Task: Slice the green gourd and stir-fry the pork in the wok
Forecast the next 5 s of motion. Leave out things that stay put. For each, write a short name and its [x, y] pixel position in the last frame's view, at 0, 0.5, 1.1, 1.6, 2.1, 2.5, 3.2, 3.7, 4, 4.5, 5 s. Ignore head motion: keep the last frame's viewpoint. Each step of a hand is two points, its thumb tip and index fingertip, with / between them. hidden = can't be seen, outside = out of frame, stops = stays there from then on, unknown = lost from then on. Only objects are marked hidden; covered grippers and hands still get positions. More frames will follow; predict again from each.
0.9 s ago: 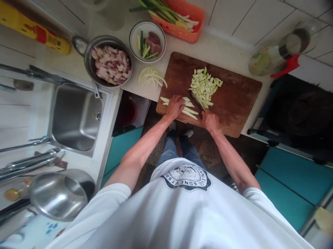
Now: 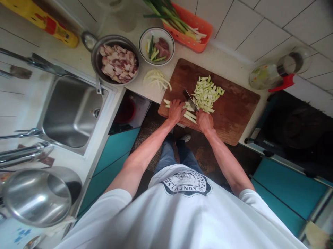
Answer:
steel cleaver: [191, 101] [193, 98] [187, 99] [187, 98] [187, 98] [187, 96] [190, 96] [186, 98] [185, 98] [181, 97] [181, 94]
pale green gourd strip: [185, 104] [185, 104] [180, 105] [179, 104] [178, 103] [177, 103] [178, 102] [177, 102] [175, 102] [173, 102] [172, 102]
left hand: [186, 108]/[186, 105] [185, 109]/[186, 106] [182, 108]/[184, 106] [184, 107]/[185, 105] [183, 107]/[184, 105] [185, 107]/[185, 106] [187, 107]/[187, 104] [185, 108]/[185, 107] [183, 108]/[184, 107] [178, 105]/[178, 106] [178, 105]/[178, 104]
right hand: [197, 113]/[199, 114] [198, 110]/[200, 111] [193, 110]/[195, 111] [194, 110]/[195, 111] [194, 110]/[196, 112] [193, 108]/[195, 110] [197, 108]/[198, 110] [194, 109]/[195, 111] [193, 109]/[194, 110] [190, 109]/[192, 110] [189, 106]/[190, 107]

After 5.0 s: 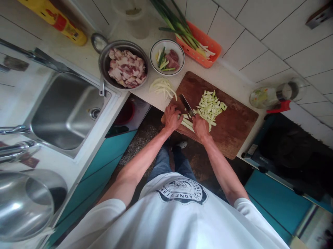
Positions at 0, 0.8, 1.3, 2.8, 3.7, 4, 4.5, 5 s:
steel cleaver: [187, 106] [183, 107] [208, 105] [197, 120] [202, 115] [206, 125] [202, 122] [202, 132]
long pale green gourd strip: [182, 122] [182, 122] [185, 124] [185, 126] [186, 127] [187, 128] [185, 126] [184, 125]
left hand: [182, 116]/[182, 115] [182, 121]/[182, 116] [188, 126]/[191, 123] [172, 115]/[174, 112] [176, 117]/[176, 113] [180, 117]/[181, 117] [178, 113]/[178, 112] [186, 129]/[188, 126]
right hand: [193, 118]/[194, 119] [189, 117]/[190, 118] [212, 117]/[211, 118] [201, 131]/[201, 132] [206, 127]/[205, 128] [208, 135]/[207, 135] [210, 135]/[211, 128] unknown

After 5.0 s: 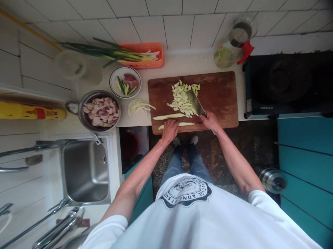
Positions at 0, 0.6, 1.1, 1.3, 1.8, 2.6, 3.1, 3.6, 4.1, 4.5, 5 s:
steel cleaver: [193, 121] [199, 131] [197, 127] [198, 126] [194, 129] [189, 128] [186, 130] [184, 130] [181, 131] [177, 129] [175, 129]
long pale green gourd strip: [176, 124] [175, 125] [174, 125] [173, 125] [171, 126] [168, 126] [167, 126] stops
left hand: [178, 127]/[179, 123] [187, 129]/[190, 127] [187, 128]/[191, 126] [186, 128]/[189, 126] [183, 128]/[185, 126] [178, 128]/[181, 126] [176, 129]/[178, 127] [174, 129]/[176, 128] [171, 129]/[173, 128] [169, 129]/[171, 129] [166, 130]/[169, 129]

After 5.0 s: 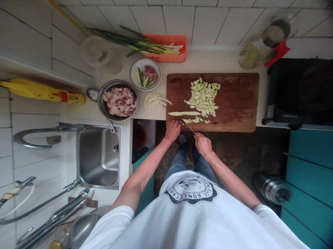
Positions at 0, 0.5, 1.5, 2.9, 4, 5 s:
steel cleaver: [189, 127] [186, 127] [201, 130] [190, 116] [212, 116] [204, 121]
long pale green gourd strip: [184, 113] [184, 113] [184, 113] [158, 115] [189, 118] [185, 118]
long pale green gourd strip: [178, 122] [177, 123] [185, 120] hidden hidden hidden
left hand: [180, 126]/[182, 126] [177, 127]/[179, 126] [184, 119]/[186, 118] [159, 113]/[152, 115] [186, 119]/[184, 116] [196, 121]/[198, 120]
right hand: [196, 136]/[195, 135] [193, 137]/[193, 136] [210, 139]/[208, 137] [202, 120]/[202, 122] [222, 125]/[220, 124] [214, 129]/[213, 128]

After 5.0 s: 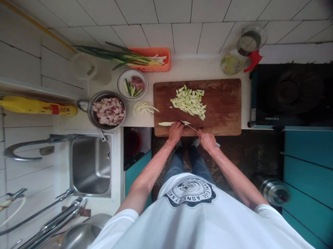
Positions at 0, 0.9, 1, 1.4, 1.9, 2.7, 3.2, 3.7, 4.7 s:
steel cleaver: [190, 127] [186, 128] [186, 127] [183, 129] [180, 129] [175, 128] [173, 128] stops
long pale green gourd strip: [172, 124] [170, 124] [170, 124] [168, 124] [166, 123] [165, 123] [164, 123] [162, 124] [161, 124]
left hand: [182, 126]/[185, 126] [179, 127]/[181, 127] [178, 127]/[180, 127] [176, 127]/[178, 128] [173, 126]/[174, 126] [167, 127]/[169, 126] [164, 126]/[167, 125] [161, 126]/[163, 125] [159, 125]/[160, 122]
right hand: [199, 134]/[199, 133] [195, 135]/[195, 136] [193, 135]/[194, 136] [191, 137]/[191, 137] [186, 137]/[188, 138] [181, 138]/[182, 138] [178, 138]/[180, 139] [176, 137]/[177, 138] [180, 137]/[181, 138]

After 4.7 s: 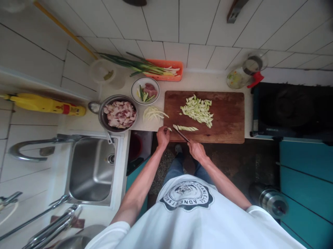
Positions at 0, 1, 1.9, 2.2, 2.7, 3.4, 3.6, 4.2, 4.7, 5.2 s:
steel cleaver: [181, 134] [205, 124] [207, 103] [203, 104] [223, 106] [231, 110] [230, 110] [230, 110] [230, 110] [229, 108]
left hand: [168, 130]/[168, 127] [183, 111]/[183, 109] unknown
right hand: [188, 143]/[189, 143] [219, 124]/[218, 126] [216, 110]/[213, 104] [211, 107]/[208, 102] [231, 117]/[231, 110] [231, 123]/[236, 118] [229, 135]/[235, 128] [229, 157]/[232, 150] [230, 129]/[236, 122] [225, 121]/[233, 114]

